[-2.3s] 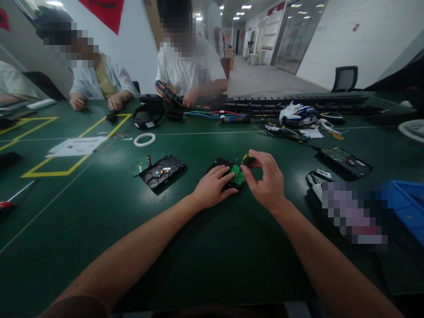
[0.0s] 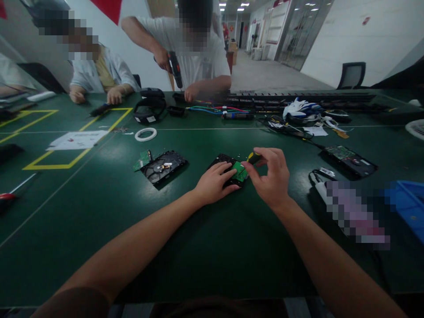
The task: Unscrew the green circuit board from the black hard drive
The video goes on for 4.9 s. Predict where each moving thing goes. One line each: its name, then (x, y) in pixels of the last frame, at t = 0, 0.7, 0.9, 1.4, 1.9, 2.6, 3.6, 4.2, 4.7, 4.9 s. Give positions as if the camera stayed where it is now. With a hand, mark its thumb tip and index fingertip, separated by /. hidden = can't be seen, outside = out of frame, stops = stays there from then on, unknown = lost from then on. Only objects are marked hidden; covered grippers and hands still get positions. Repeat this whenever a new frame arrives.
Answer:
right hand: (248, 164)/(254, 148) (249, 166)/(253, 145) (248, 166)/(251, 148) (247, 164)/(253, 148) (247, 166)/(251, 147) (248, 163)/(253, 148) (246, 163)/(261, 151) (247, 165)/(250, 145) (250, 165)/(248, 148) (244, 166)/(244, 150)

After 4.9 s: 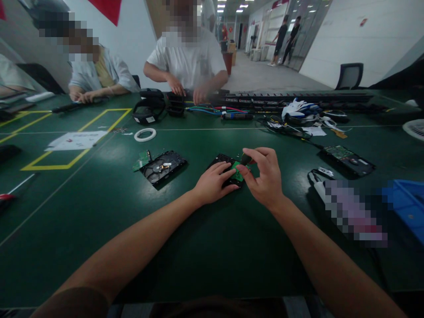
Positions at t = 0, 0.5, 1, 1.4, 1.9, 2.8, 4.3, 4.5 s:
right hand: (244, 166)/(243, 151) (247, 164)/(246, 147) (249, 164)/(247, 144) (247, 163)/(245, 148) (246, 166)/(242, 149) (248, 163)/(249, 145) stops

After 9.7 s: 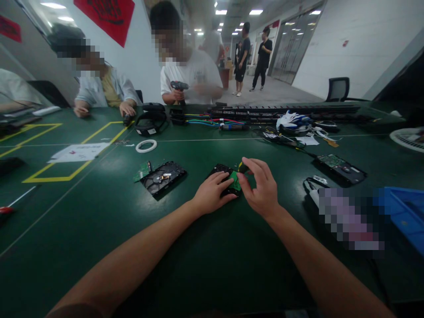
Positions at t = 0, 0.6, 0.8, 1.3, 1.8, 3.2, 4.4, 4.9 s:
right hand: (242, 175)/(243, 158) (242, 174)/(244, 159) (246, 173)/(244, 158) (247, 172)/(247, 155) (247, 172)/(245, 157) (248, 169)/(251, 158) (243, 155)/(242, 158) (247, 157)/(239, 157)

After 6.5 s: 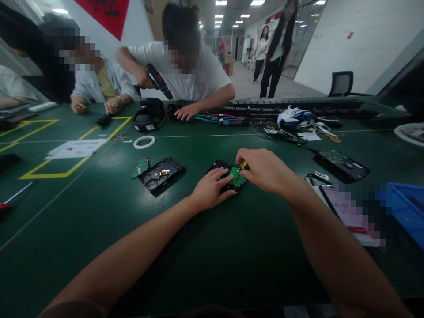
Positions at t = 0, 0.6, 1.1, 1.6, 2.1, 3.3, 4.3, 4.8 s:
right hand: (244, 170)/(238, 165) (240, 167)/(239, 159) (241, 164)/(239, 157) (237, 163)/(241, 159) (240, 166)/(241, 159) (238, 166)/(240, 161) (242, 168)/(238, 160) (242, 168)/(237, 163)

